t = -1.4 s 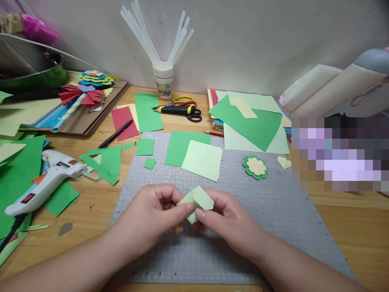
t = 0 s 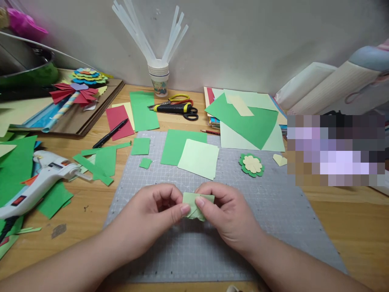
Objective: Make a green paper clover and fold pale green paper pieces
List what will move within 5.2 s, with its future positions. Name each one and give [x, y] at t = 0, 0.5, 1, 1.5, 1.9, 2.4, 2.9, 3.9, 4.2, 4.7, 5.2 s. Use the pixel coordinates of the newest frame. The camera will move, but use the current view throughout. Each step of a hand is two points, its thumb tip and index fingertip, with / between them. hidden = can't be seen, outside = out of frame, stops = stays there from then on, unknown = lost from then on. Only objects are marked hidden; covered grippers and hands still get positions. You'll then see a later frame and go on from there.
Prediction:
pale green origami heart: [198, 204] [199, 200] [198, 203] [204, 196] [205, 183] [208, 177] [204, 171] [227, 150] [231, 147] [224, 150] [226, 146]
left hand: [192, 204]/[183, 213] [191, 204]/[178, 224] [193, 199]/[180, 210] [193, 181]/[183, 208] [199, 167]/[191, 188] [201, 176]/[202, 178] [202, 163]/[195, 165] [187, 151]/[185, 139] [183, 144]/[185, 138] [191, 153]/[187, 139] [183, 157]/[186, 139]
right hand: [194, 199]/[198, 211] [198, 191]/[202, 203] [196, 197]/[202, 207] [206, 187]/[213, 200] [207, 174]/[211, 184] [218, 160]/[206, 174] [213, 165]/[215, 176] [241, 144]/[239, 150] [245, 143]/[246, 147] [238, 145]/[238, 149] [236, 143]/[235, 137]

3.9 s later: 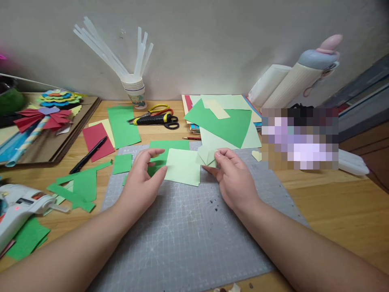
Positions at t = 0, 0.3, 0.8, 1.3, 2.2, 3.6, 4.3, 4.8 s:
pale green paper square: [183, 166] [183, 166] [182, 172] [177, 173] [189, 159] [183, 178] [172, 202] [178, 201]
pale green paper square: hidden hidden [182, 188] [176, 188] [171, 178] stops
left hand: [168, 164]/[165, 152] [162, 159]/[165, 152] [172, 166]/[168, 151] [165, 171]/[167, 151] [164, 182]/[169, 186] [179, 176]/[175, 181] [171, 203]/[169, 209] [168, 196]/[170, 210]
right hand: [216, 151]/[216, 156] [219, 150]/[221, 153] [212, 153]/[214, 156] [213, 149]/[213, 143] [216, 151]/[189, 167] [186, 181]/[184, 177] [178, 200]/[176, 202] [183, 199]/[179, 203]

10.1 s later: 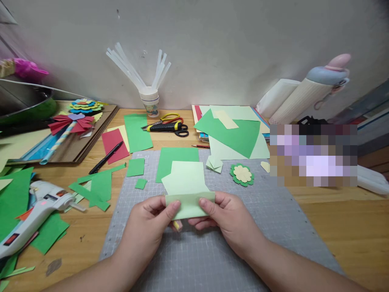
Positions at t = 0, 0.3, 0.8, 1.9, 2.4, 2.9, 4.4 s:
pale green paper square: [190, 205] [190, 205] [190, 205] [191, 213] [191, 219] [181, 227] [190, 228]
left hand: [183, 200]/[184, 212] [184, 200]/[183, 213] [183, 201]/[183, 214] [185, 210]/[178, 222] [194, 228]/[194, 220] [190, 223]/[192, 230] [181, 216]/[181, 226]
right hand: [197, 198]/[191, 203] [196, 198]/[191, 204] [197, 197]/[191, 203] [199, 203]/[204, 218] [203, 210]/[204, 223] [200, 229]/[195, 235] [201, 213]/[203, 224]

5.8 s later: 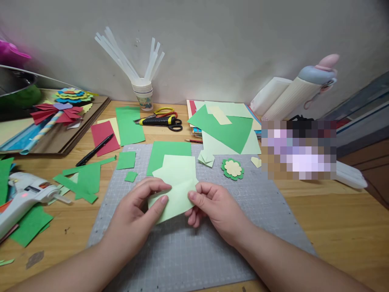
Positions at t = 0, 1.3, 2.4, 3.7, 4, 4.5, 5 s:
pale green paper square: [175, 201] [190, 202] [176, 200] stops
left hand: [166, 197]/[171, 191] [173, 214]/[191, 211] [174, 200]/[166, 184] [174, 202]/[170, 204] [173, 200]/[169, 212] [174, 200]/[173, 208] [171, 193]/[172, 208]
right hand: [187, 190]/[192, 203] [197, 185]/[186, 181] [181, 202]/[177, 199] [181, 204]/[184, 201] [183, 199]/[186, 202] [184, 197]/[185, 202] [184, 196]/[177, 197]

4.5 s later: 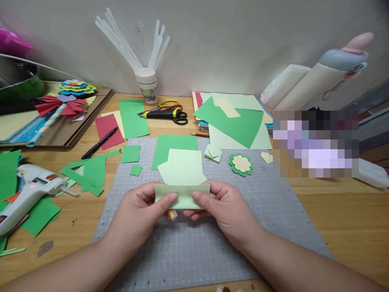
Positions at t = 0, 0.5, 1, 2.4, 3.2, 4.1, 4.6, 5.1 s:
pale green paper square: [183, 197] [182, 196] [182, 196] [182, 196] [182, 197] [185, 218] [191, 210] [178, 192]
left hand: [180, 195]/[179, 203] [177, 187]/[178, 203] [177, 187]/[177, 204] [177, 189]/[178, 209] [176, 189]/[178, 210] [179, 203]/[179, 209] [181, 208]/[177, 219] [169, 190]/[166, 199]
right hand: [191, 192]/[192, 197] [191, 191]/[183, 191] [192, 191]/[183, 191] [192, 191]/[184, 193] [192, 191]/[185, 197] [189, 205]/[191, 216] [183, 218]/[185, 204] [198, 185]/[200, 192]

